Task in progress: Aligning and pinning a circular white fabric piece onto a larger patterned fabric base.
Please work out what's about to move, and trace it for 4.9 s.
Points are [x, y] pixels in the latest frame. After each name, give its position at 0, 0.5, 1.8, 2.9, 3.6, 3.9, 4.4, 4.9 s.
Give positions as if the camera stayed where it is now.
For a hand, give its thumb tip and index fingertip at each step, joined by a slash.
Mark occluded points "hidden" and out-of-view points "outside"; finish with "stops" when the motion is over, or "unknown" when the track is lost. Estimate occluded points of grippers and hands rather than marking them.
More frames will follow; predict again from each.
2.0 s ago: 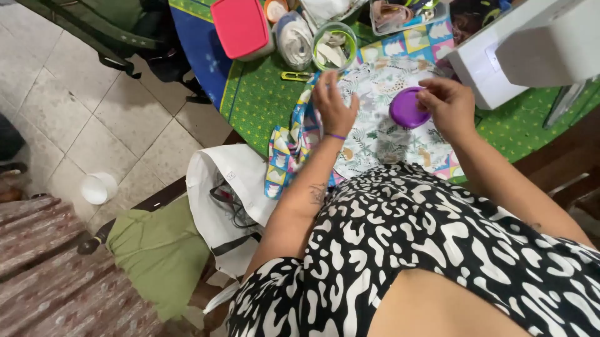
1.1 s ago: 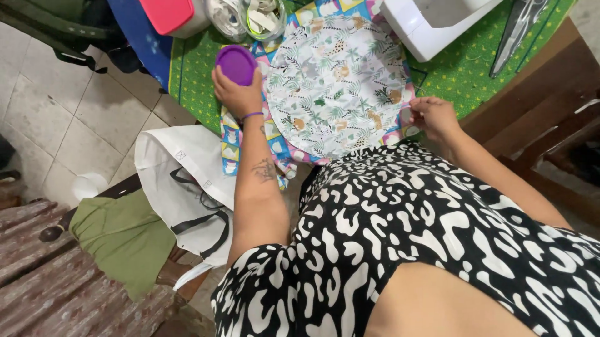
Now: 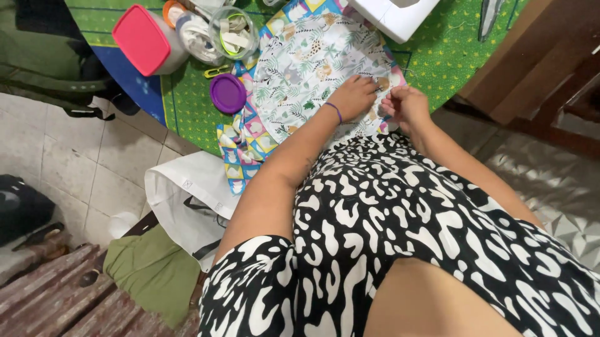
circular white leaf-print fabric: [323, 80] [314, 75] [307, 81] [304, 83] [304, 89] [304, 90] [306, 89] [301, 100]
colorful patchwork-print fabric: [248, 126] [246, 123] [238, 126] [238, 129] [235, 135] [237, 139] [236, 140] [232, 154]
left hand: [374, 101]/[372, 98] [387, 73]/[394, 69] [376, 88]/[377, 78] [371, 84]/[371, 80] [374, 89]/[372, 78] [374, 92]/[366, 85] [381, 91]/[385, 77] [284, 156]/[254, 139]
right hand: [393, 90]/[392, 90] [378, 94]/[382, 96] [375, 102]/[370, 98] [372, 102]/[376, 102] [370, 102]/[376, 106] [371, 99]/[376, 107] [377, 105]/[382, 105] [367, 100]/[377, 93]

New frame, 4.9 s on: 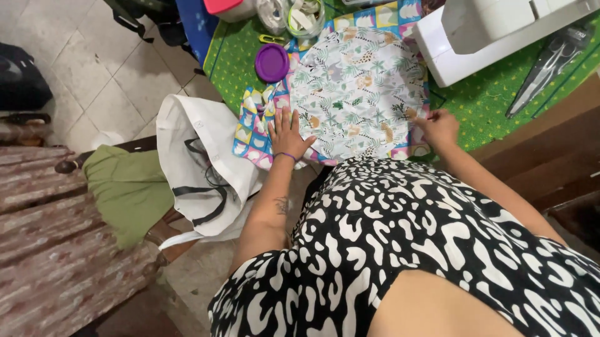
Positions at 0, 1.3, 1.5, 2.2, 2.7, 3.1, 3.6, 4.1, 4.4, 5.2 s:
left hand: [316, 140]/[295, 112] [310, 66]/[310, 32] [310, 64]/[311, 33] [312, 63]/[315, 33] [310, 62]/[317, 33] [309, 62]/[317, 31] [315, 65]/[320, 29] [313, 58]/[310, 29] [348, 58]/[358, 41] [398, 58]/[426, 10]
right hand: [412, 123]/[423, 122] [316, 12]/[315, 20] [316, 26]/[312, 34] [317, 27]/[319, 32] [316, 23]/[320, 32] [318, 26]/[323, 31] [322, 19]/[329, 23] [327, 10]/[337, 12] [384, 80]/[384, 83] [401, 74]/[401, 74]

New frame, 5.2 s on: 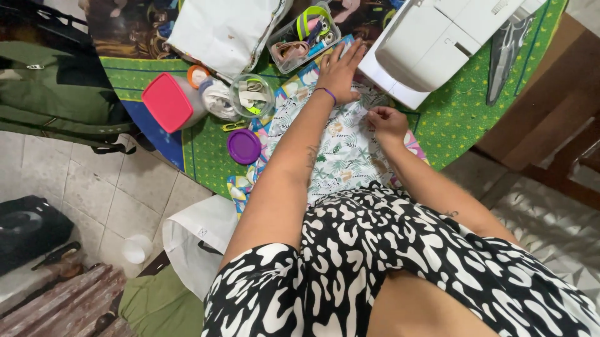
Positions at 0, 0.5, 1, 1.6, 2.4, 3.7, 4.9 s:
left hand: [359, 96]/[365, 46] [362, 93]/[350, 86] [360, 101]/[363, 93] [364, 99]/[363, 99] [356, 91]/[361, 95] [361, 99]/[363, 98] [358, 101]/[362, 101]

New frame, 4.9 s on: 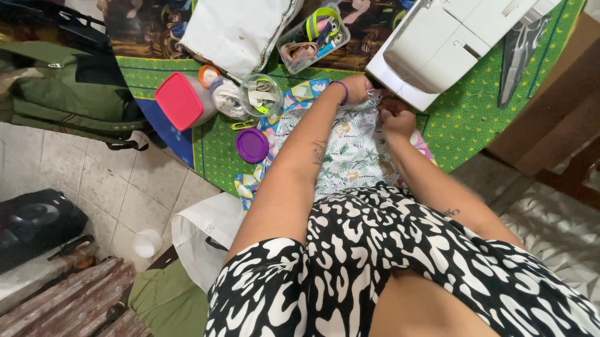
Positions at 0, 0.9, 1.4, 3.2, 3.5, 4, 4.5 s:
round purple lid: [252, 146] [252, 146] [251, 133] [250, 157] stops
circular white leaf-print fabric: [349, 150] [341, 132] [339, 132] [395, 211] [332, 230] [351, 181] [366, 160]
colorful patchwork-print fabric: [272, 139] [281, 194] [279, 184] [306, 212] [280, 232] [305, 203] [324, 194]
left hand: [367, 99]/[370, 99] [271, 128]/[269, 122] [264, 146]/[234, 127] [304, 244]/[300, 218] [295, 249]/[284, 232] [275, 217]/[289, 216] [299, 199]/[303, 170]
right hand: [378, 105]/[382, 109] [399, 122]/[411, 113] [388, 127]/[398, 120] unknown

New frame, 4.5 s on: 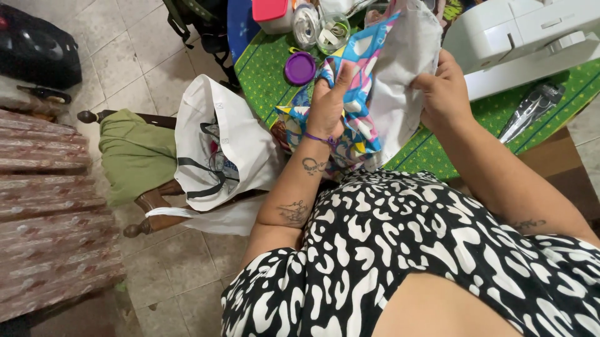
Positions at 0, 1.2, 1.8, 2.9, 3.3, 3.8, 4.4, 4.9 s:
circular white leaf-print fabric: [403, 80] [409, 91] [401, 100] [391, 109] [389, 96] [372, 151] [374, 138] [374, 142]
colorful patchwork-print fabric: [354, 94] [370, 91] [360, 76] [349, 72] [345, 70] [384, 101] [382, 96] [378, 87]
left hand: [347, 66]/[354, 63] [360, 84]/[343, 95] [370, 81]/[369, 75] [358, 86]/[354, 74] [372, 89]/[362, 72] [377, 111]/[381, 109] [350, 91]/[354, 85] [361, 98]/[359, 80]
right hand: [410, 85]/[416, 53] [410, 65]/[408, 51] [407, 79]/[408, 70] [386, 88]/[390, 87] [382, 95]/[412, 65] [407, 77]/[415, 80] [386, 79]/[403, 73] [377, 95]/[397, 63]

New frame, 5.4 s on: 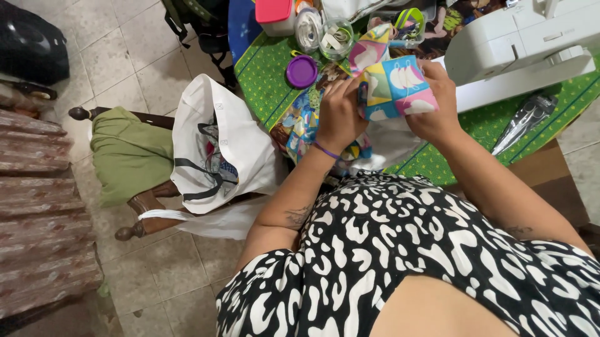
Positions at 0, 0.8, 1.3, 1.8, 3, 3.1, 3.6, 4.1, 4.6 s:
circular white leaf-print fabric: [392, 142] [402, 140] [393, 141] [388, 148] [446, 75] [451, 64] [440, 54] [400, 44] [354, 74]
colorful patchwork-print fabric: [389, 92] [379, 79] [374, 81] [381, 100] [381, 84] [384, 83] [355, 156] [332, 151] [309, 129]
left hand: [371, 98]/[365, 75] [371, 106]/[373, 91] [372, 90]/[373, 81] [381, 91]/[378, 95] [372, 130]/[363, 118] [371, 120]/[366, 112] [366, 99]/[362, 89] [328, 121]/[337, 94] [296, 103]/[306, 103]
right hand: [402, 92]/[406, 90] [394, 108]/[394, 87] [406, 109]/[390, 93] [416, 143]/[383, 108] [510, 64]/[487, 12] [526, 53]/[502, 10] [396, 96]/[409, 72] [363, 89]/[367, 81] [338, 109]/[334, 99]

